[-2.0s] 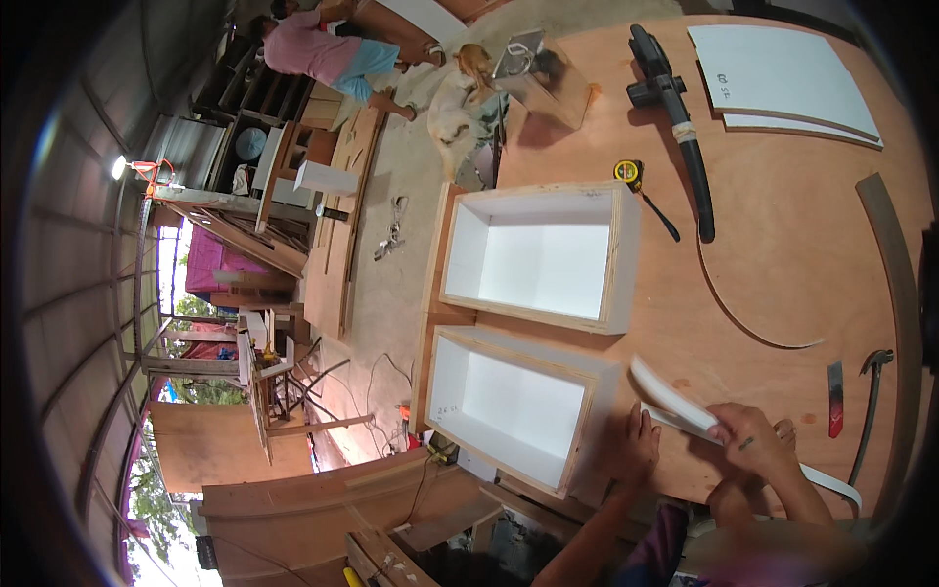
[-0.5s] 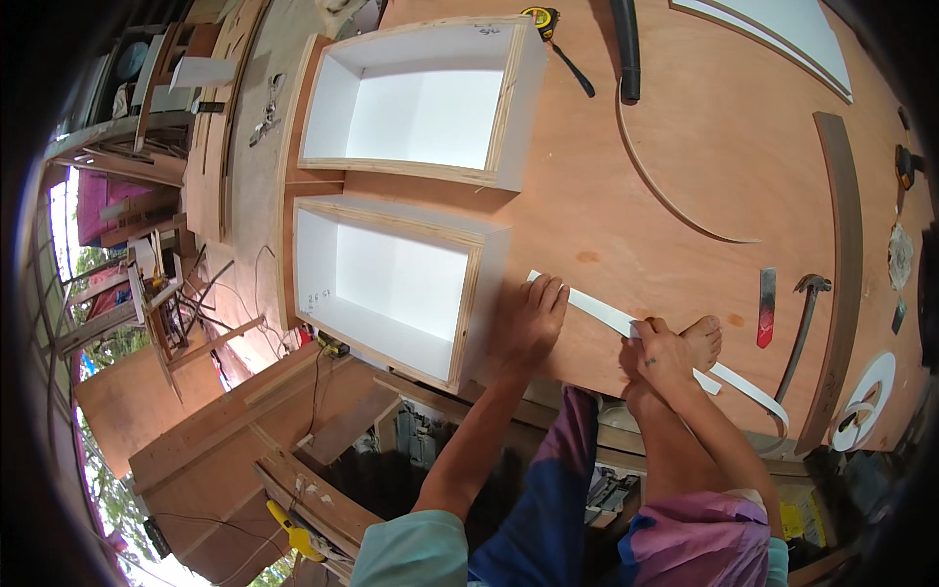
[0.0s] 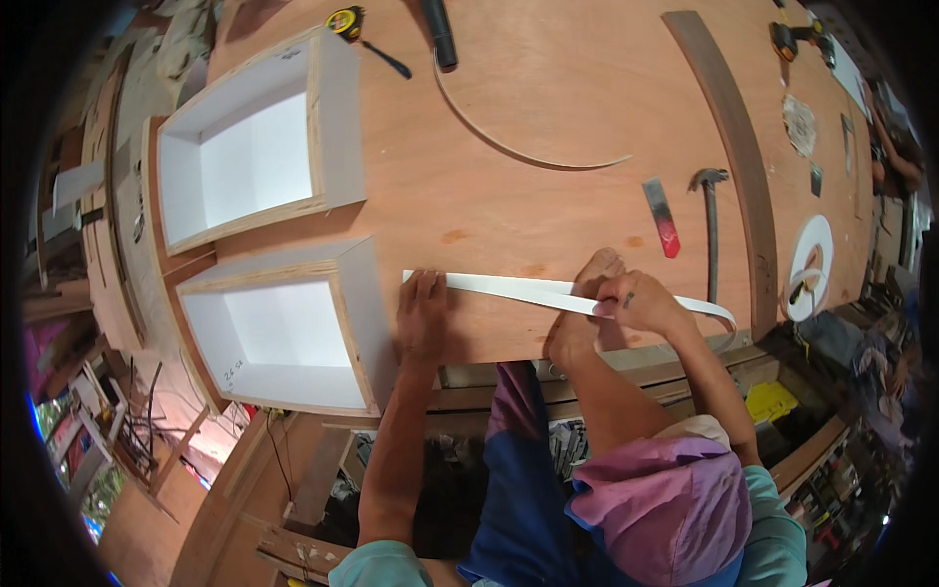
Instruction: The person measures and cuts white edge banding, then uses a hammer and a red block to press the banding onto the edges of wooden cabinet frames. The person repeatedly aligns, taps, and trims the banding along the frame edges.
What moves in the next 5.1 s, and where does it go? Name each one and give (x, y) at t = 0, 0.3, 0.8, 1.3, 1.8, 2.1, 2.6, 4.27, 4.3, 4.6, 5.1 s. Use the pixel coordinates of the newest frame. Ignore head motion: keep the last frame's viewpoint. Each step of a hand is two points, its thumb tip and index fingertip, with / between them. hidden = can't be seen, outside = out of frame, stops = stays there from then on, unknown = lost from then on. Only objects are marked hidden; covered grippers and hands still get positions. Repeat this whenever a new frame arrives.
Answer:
short white edge banding strip: (514, 292) (516, 287) (514, 285) (505, 283) (511, 281) (514, 280) (491, 281) (517, 295) (520, 296) (509, 294) (507, 277)
white edge banding strip: (550, 286) (549, 291) (546, 288) (522, 285) (524, 283) (527, 282) (505, 282) (549, 295) (551, 297) (540, 295) (609, 284)
left hand: (437, 295)/(439, 274) (434, 289)/(436, 274) (433, 288)/(437, 274) (446, 290)/(443, 271) (463, 290)/(456, 269) (461, 289)/(454, 270) (438, 296)/(429, 275) (417, 296)/(417, 281) stops
right hand: (600, 306)/(595, 295) (605, 300)/(601, 292) (599, 294)/(598, 286) (570, 300)/(561, 283) (571, 297)/(565, 277) (576, 297)/(566, 277) (555, 289)/(546, 274) (662, 315)/(667, 298) (663, 318)/(667, 302) (651, 312)/(651, 294) (648, 300)/(637, 287)

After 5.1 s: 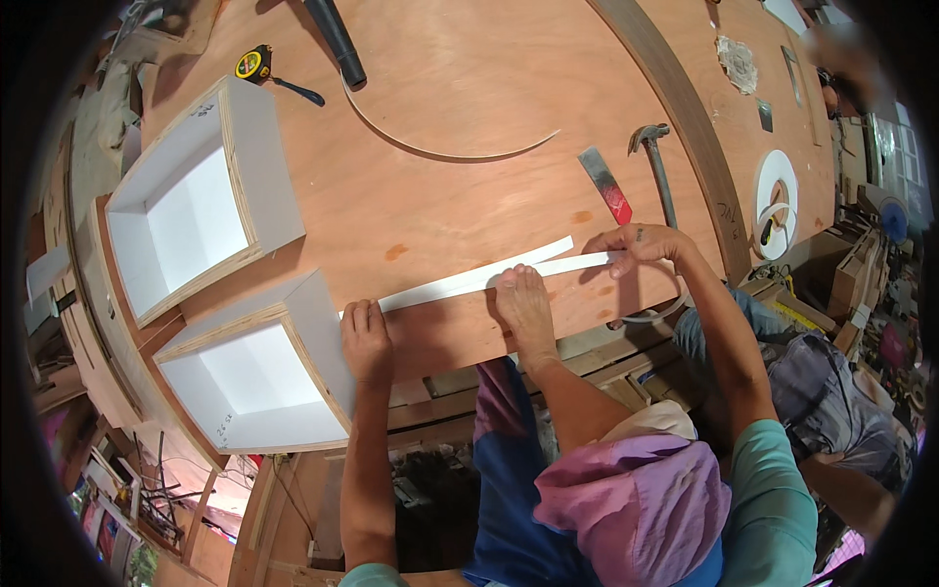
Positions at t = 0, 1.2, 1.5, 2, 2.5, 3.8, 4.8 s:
white edge banding strip: (565, 264) (496, 264) (479, 268) stops
left hand: (376, 315)/(374, 304) (379, 317)/(375, 303) (386, 326)/(382, 308) (397, 320)/(387, 299) (397, 315)/(390, 294) (387, 309)/(383, 299) (388, 309)/(383, 299)
right hand: (609, 272)/(596, 261) (601, 230)/(578, 218) (606, 236)/(587, 222) (605, 239)/(597, 229) (605, 235)/(597, 225) (568, 248)/(574, 238) (573, 252)/(572, 239)

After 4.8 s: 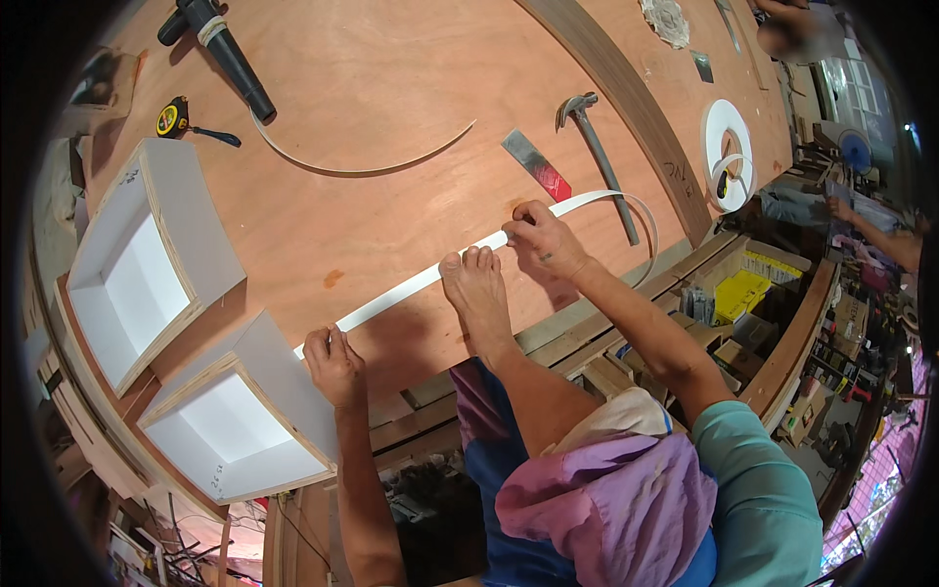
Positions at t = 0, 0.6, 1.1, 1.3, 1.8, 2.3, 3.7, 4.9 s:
red and steel plane blade: (536, 164) (536, 164) (536, 164) (536, 164) (534, 160) (565, 219) (537, 225) (549, 245)
claw hammer: (603, 161) (603, 161) (603, 161) (603, 161) (603, 161) (603, 161) (603, 161) (604, 118)
left hand: (340, 335)/(334, 327) (341, 336)/(334, 326) (341, 335)/(334, 326) (340, 335)/(334, 325) (338, 335)/(333, 327) (493, 250)/(486, 237) (546, 256)/(534, 212) (531, 257)/(534, 223)
right hand: (515, 242)/(510, 229) (514, 245)/(510, 227) (514, 244)/(514, 233) (515, 252)/(511, 237) (550, 182)/(555, 166) (584, 233)/(585, 228) (548, 240)/(550, 234) (603, 125)/(610, 118)

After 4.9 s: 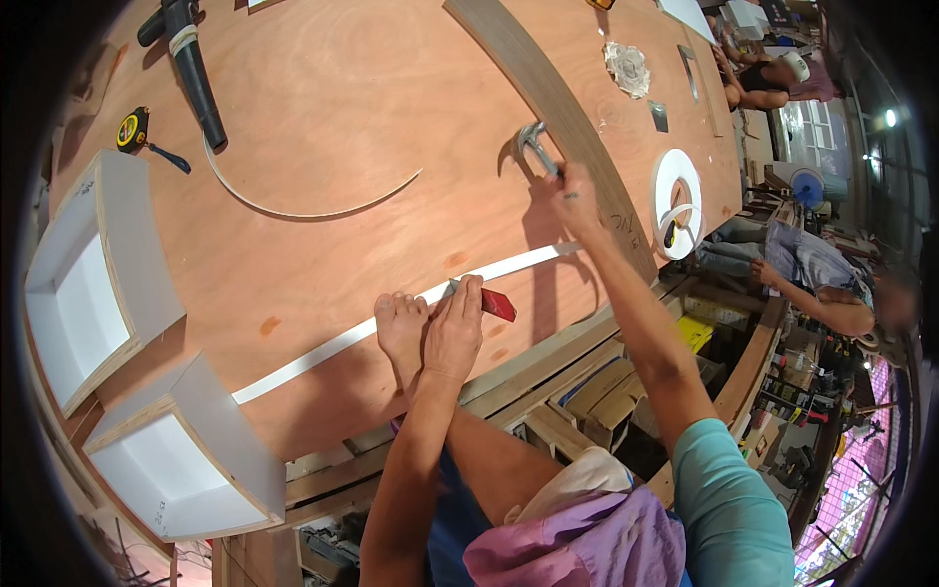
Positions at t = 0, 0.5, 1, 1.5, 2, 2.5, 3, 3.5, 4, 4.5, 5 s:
short white edge banding strip: (346, 339) (346, 339) (346, 339) (346, 339) (346, 339) (346, 339) (346, 339) (346, 339) (341, 341) (368, 297) (309, 244)
white edge banding strip: (361, 330) (361, 330) (361, 330) (361, 330) (361, 330) (361, 330) (361, 330) (361, 330) (343, 341) (378, 295) (314, 230)
roll of white edge banding with loose end: (676, 204) (676, 204) (676, 204) (676, 204) (676, 204) (676, 204) (676, 204) (674, 204) (673, 205) (703, 245) (687, 267)
red and steel plane blade: (487, 299) (480, 303) (482, 302) (472, 302) (444, 306) (403, 255) (441, 225) stops
claw hammer: (552, 170) (589, 372) (547, 370) (544, 319) (502, 229) stops
left hand: (469, 312)/(472, 278) (463, 311)/(465, 281) (467, 309)/(469, 280) (466, 310)/(470, 285) (456, 310)/(447, 288) (450, 262)/(429, 239) (386, 264)/(364, 219) (346, 482)/(330, 453) (292, 388)/(278, 365) (280, 376)/(277, 364) (270, 314)/(271, 305)
right hand: (550, 178)/(558, 170) (591, 385)/(566, 376) (557, 384)/(539, 381) (540, 335)/(538, 324) (494, 245)/(503, 225) (598, 320)/(615, 320) (615, 288)/(629, 284) (647, 220)/(642, 226) (611, 203)/(620, 183) (588, 290)/(607, 252) (605, 324)/(606, 282)

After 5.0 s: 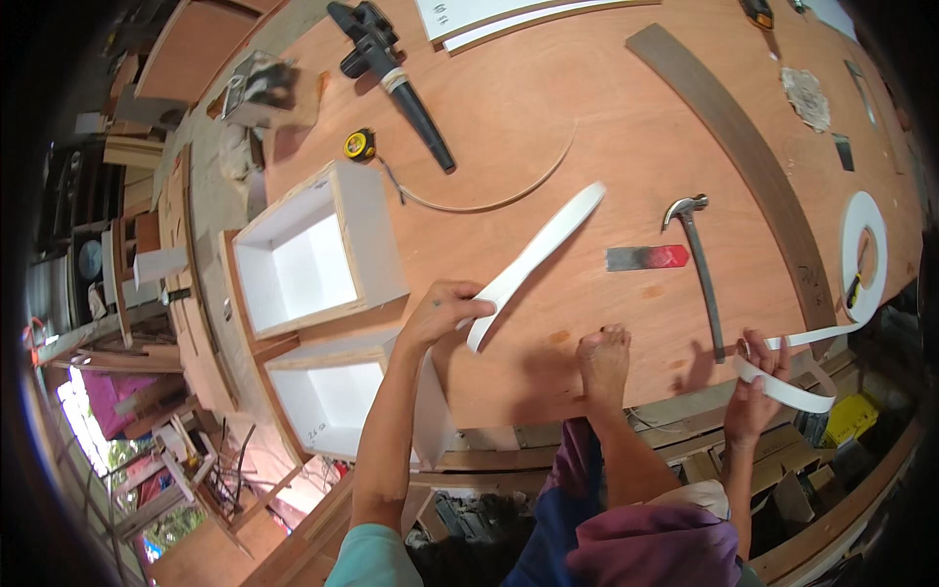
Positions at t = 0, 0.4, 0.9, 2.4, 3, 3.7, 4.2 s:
short white edge banding strip: (531, 260) (572, 223) (563, 208) (555, 246) stops
white edge banding strip: (536, 251) (559, 211) (539, 181) (533, 218) stops
roll of white edge banding with loose end: (836, 332) (849, 331) (843, 337) (769, 416) (658, 436) (732, 204) (563, 317)
left hand: (489, 308)/(491, 301) (500, 273)/(500, 262) (478, 237)/(476, 222) (593, 320)/(627, 322) (465, 264)/(487, 236) (708, 388)/(717, 366) (501, 294)/(507, 280)
right hand: (765, 377)/(778, 335) (787, 354)/(793, 325) (757, 354)/(762, 327) (647, 456)/(636, 448) (693, 475)/(690, 472) (743, 273)/(708, 253) (757, 390)/(764, 407)

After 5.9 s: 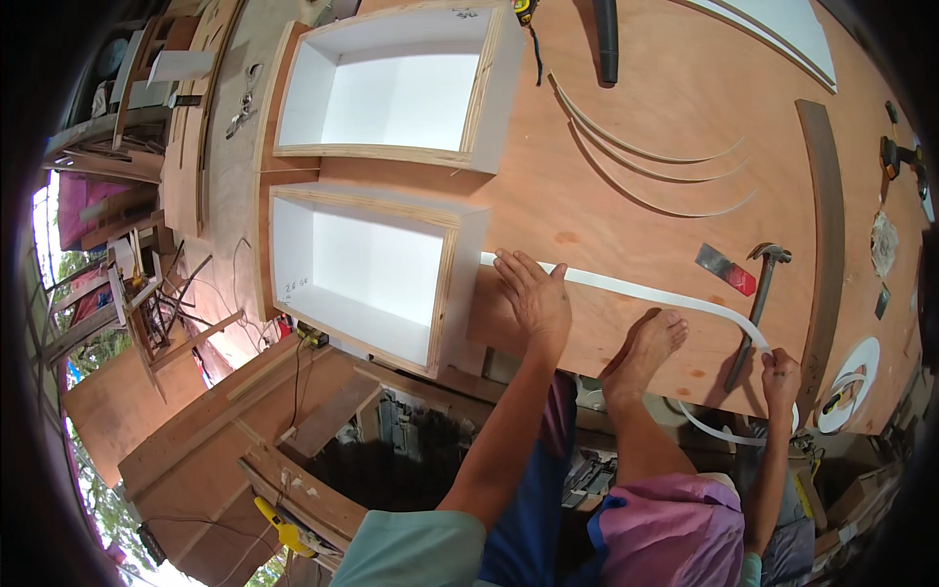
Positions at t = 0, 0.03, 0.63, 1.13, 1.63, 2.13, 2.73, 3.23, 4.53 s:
short white edge banding strip: (660, 211) (660, 211) (660, 211) (653, 211) (614, 288) (587, 287) (583, 287) (577, 279) hidden
roll of white edge banding with loose end: (653, 295) (655, 297) (646, 304) (650, 302) (743, 338) (724, 330) (725, 331) (739, 332) hidden
left hand: (560, 266)/(515, 253) (560, 266)/(515, 254) (557, 266)/(511, 252) (555, 272)/(512, 255) (530, 287)/(504, 272) (537, 294)/(542, 263) (521, 291)/(531, 265) (507, 290)/(516, 269) (631, 354)/(623, 331)
right hand: (767, 361)/(772, 363) (767, 361)/(772, 363) (768, 353)/(771, 354) (675, 231)/(671, 208) (637, 293)/(633, 290) (608, 297)/(605, 294) (602, 299)/(598, 294) (593, 296)/(592, 293) outside

